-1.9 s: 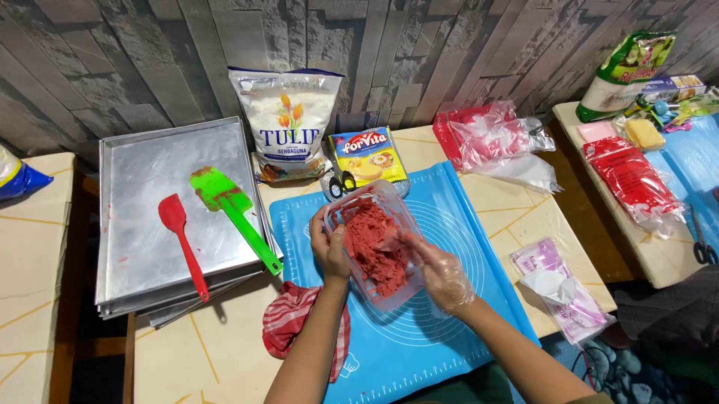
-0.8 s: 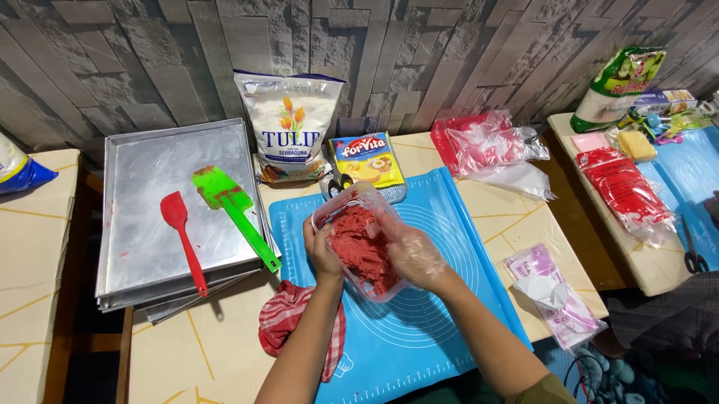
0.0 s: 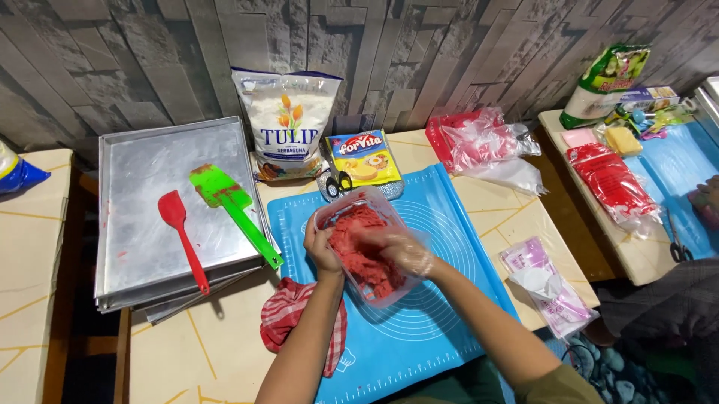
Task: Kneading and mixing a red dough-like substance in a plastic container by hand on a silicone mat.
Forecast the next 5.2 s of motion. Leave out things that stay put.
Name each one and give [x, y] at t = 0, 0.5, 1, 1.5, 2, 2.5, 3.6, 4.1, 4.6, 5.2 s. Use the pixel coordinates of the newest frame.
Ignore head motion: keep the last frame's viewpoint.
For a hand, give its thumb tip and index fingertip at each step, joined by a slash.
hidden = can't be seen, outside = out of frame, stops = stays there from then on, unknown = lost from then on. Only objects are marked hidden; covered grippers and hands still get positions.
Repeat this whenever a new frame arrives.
clear plastic container: [370, 247] [376, 244] [376, 247] [366, 245] [360, 232] [362, 236] [366, 247] [372, 255] [371, 252] [370, 246]
red dough: [364, 249] [366, 247] [371, 257] [356, 251] [350, 236] [350, 237] [362, 258] [372, 270] [370, 261] [374, 248]
left hand: [334, 231]/[327, 208] [335, 233]/[331, 207] [339, 239]/[341, 203] [317, 226]/[313, 199] [317, 230]/[315, 207] [313, 226]/[316, 207] [318, 235]/[328, 209] [325, 237]/[333, 208] [325, 233]/[330, 204] [325, 228]/[330, 205]
right hand: [379, 252]/[355, 249] [372, 238]/[375, 229] [347, 223]/[348, 217] [355, 252]/[340, 236] [363, 262]/[340, 252] [361, 267]/[338, 245] [344, 228]/[337, 228] [344, 249]/[347, 251] [367, 253]/[366, 261] [380, 262]/[353, 253]

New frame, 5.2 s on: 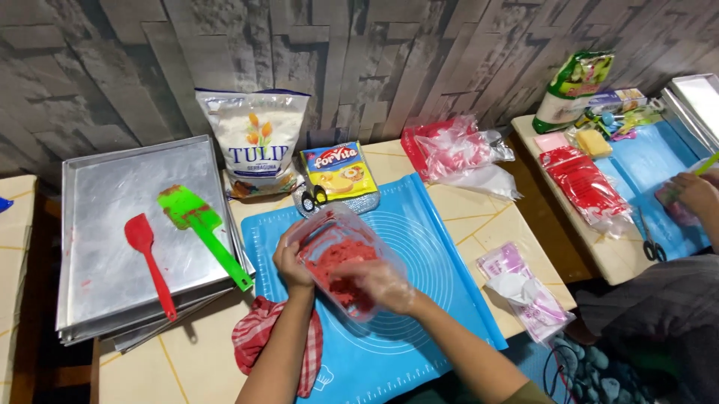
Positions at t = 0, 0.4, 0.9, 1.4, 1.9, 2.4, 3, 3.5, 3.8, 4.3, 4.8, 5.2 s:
clear plastic container: [346, 261] [353, 257] [354, 269] stops
red dough: [343, 267] [384, 274] [384, 274] [384, 274] [384, 274] [384, 274] [384, 274] [384, 274] [384, 274] [384, 274] [384, 274] [376, 274]
left hand: [299, 245]/[303, 222] [306, 255]/[297, 230] [340, 308]/[289, 284] [376, 339]/[361, 311] [390, 313]/[369, 298] [372, 298]/[381, 298] [391, 315]/[401, 320] [397, 322]/[366, 306] [428, 301]/[409, 301] [435, 311]/[440, 319] [301, 285]/[287, 263] [296, 274]/[281, 252]
right hand: [353, 279]/[326, 271] [425, 230]/[392, 199] [439, 218]/[387, 206] [428, 220]/[387, 209] [418, 208]/[373, 193] [420, 217]/[381, 198] [451, 221]/[402, 195] [449, 222]/[406, 193] [445, 230]/[410, 195] [448, 233]/[400, 198] [486, 229]/[435, 194] [416, 284]/[386, 263]

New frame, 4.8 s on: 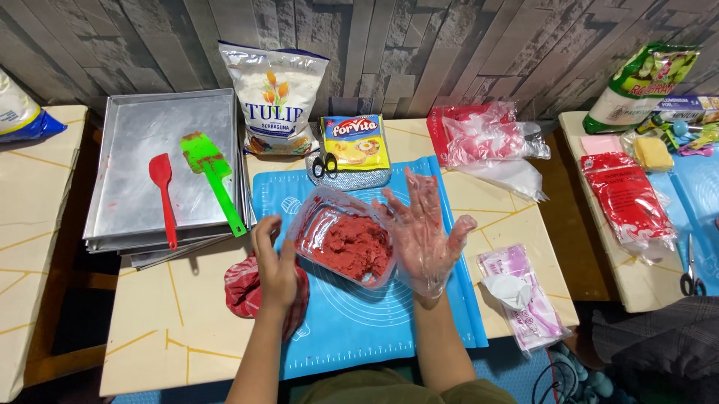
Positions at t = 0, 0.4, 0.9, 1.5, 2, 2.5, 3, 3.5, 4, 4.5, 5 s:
clear plastic container: [343, 238] [345, 237] [354, 242] [355, 244] [354, 243] [354, 243] [354, 243] [354, 243] [356, 243] [371, 243] [357, 248]
left hand: [286, 240]/[280, 218] [286, 230]/[280, 208] [284, 281]/[264, 252] [278, 279]/[257, 280] [266, 285]/[263, 290] [261, 283]/[258, 294] [276, 294]/[269, 277] [281, 276]/[267, 255] [297, 232]/[307, 215] [336, 246]/[330, 213] [316, 245]/[324, 219]
right hand: [474, 220]/[429, 175] [395, 261]/[373, 236] [419, 230]/[398, 229] [432, 221]/[408, 220] [398, 220]/[380, 222] [402, 218]/[384, 219] [394, 218]/[380, 228] [397, 216]/[381, 221] [363, 225]/[380, 223] [377, 224]/[379, 230] [348, 238]/[344, 238]

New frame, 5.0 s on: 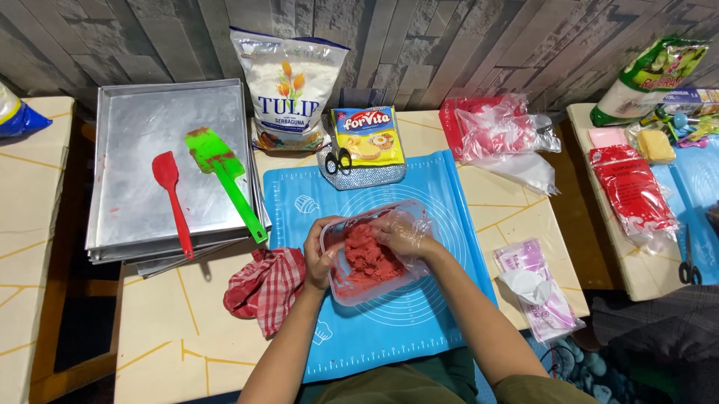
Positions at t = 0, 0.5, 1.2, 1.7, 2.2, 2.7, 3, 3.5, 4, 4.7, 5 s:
clear plastic container: [376, 252] [381, 266] [383, 256] [381, 258] [382, 253] [383, 252] [383, 252] [379, 256] [385, 264] [389, 250] [386, 248]
red dough: [370, 254] [372, 263] [375, 257] [384, 255] [382, 248] [376, 252] [374, 258] [374, 265] [374, 275] [384, 259] [378, 253]
left hand: [337, 252]/[341, 222] [331, 250]/[322, 203] [334, 245]/[339, 212] [335, 248]/[339, 214] [336, 246]/[339, 215] [341, 255]/[342, 221] [347, 269]/[347, 234] [343, 259]/[344, 233] [338, 248]/[349, 233] [340, 248]/[350, 231] [341, 245]/[348, 227]
right hand: [364, 241]/[358, 240] [387, 265]/[367, 252] [439, 265]/[399, 246] [373, 272]/[347, 252] [370, 285]/[341, 274] [400, 240]/[409, 218] [381, 223]/[396, 229] [368, 223]/[371, 245] [353, 245]/[354, 257] [394, 228]/[392, 229] [415, 225]/[404, 231]

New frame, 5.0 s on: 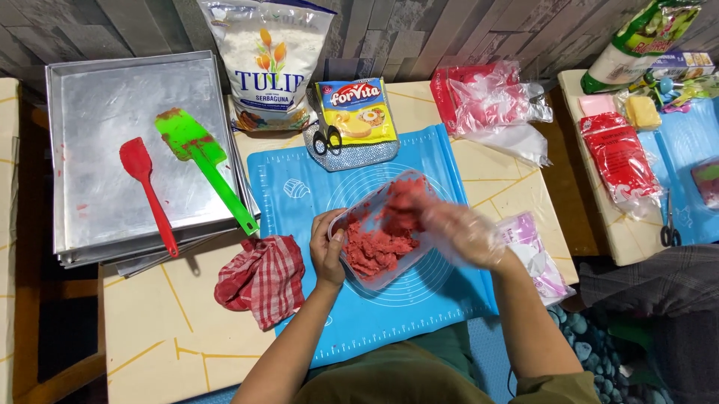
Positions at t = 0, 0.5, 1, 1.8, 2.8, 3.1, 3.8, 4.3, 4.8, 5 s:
red dough: [380, 238] [382, 238] [372, 244] [394, 277] stops
left hand: [339, 231]/[344, 211] [338, 230]/[344, 211] [330, 222]/[337, 201] [414, 297]/[392, 281] [429, 302]/[422, 305] [428, 304]/[420, 310] [440, 302]/[417, 293] [460, 304]/[430, 294] [458, 302]/[456, 308] [460, 306]/[453, 312]
right hand: [419, 208]/[406, 214] [427, 213]/[414, 235] [447, 205]/[407, 183] [484, 208]/[437, 177] [476, 204]/[441, 181] [484, 211]/[439, 182] [492, 226]/[453, 186] [488, 233]/[454, 184] [484, 244]/[442, 195] [491, 243]/[440, 198]

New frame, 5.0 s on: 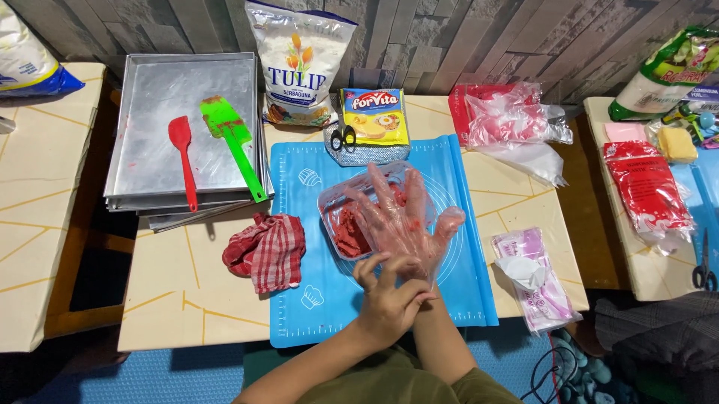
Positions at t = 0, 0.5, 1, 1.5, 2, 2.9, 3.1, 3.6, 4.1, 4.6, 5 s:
red dough: [353, 229] [353, 229] [353, 229] [360, 234] [353, 231] [359, 224] [353, 222] [353, 224] [363, 219] stops
left hand: [433, 288]/[426, 294] [306, 223]/[301, 224] [309, 233]/[307, 235] [355, 282]/[340, 271] [348, 269]/[339, 264] [368, 264]/[308, 192] [372, 257]/[310, 194] [371, 259]/[318, 195] [318, 240]/[330, 197] [345, 236]/[333, 194] [336, 230]/[329, 193]
right hand: [457, 218]/[413, 173] [466, 193]/[400, 170] [418, 166]/[356, 198] [354, 188]/[336, 231] [359, 174]/[357, 212] [364, 214]/[377, 201] [346, 225]/[363, 212] [354, 246]/[350, 223] [371, 230]/[359, 210] [366, 223]/[359, 211] [370, 218]/[369, 203]

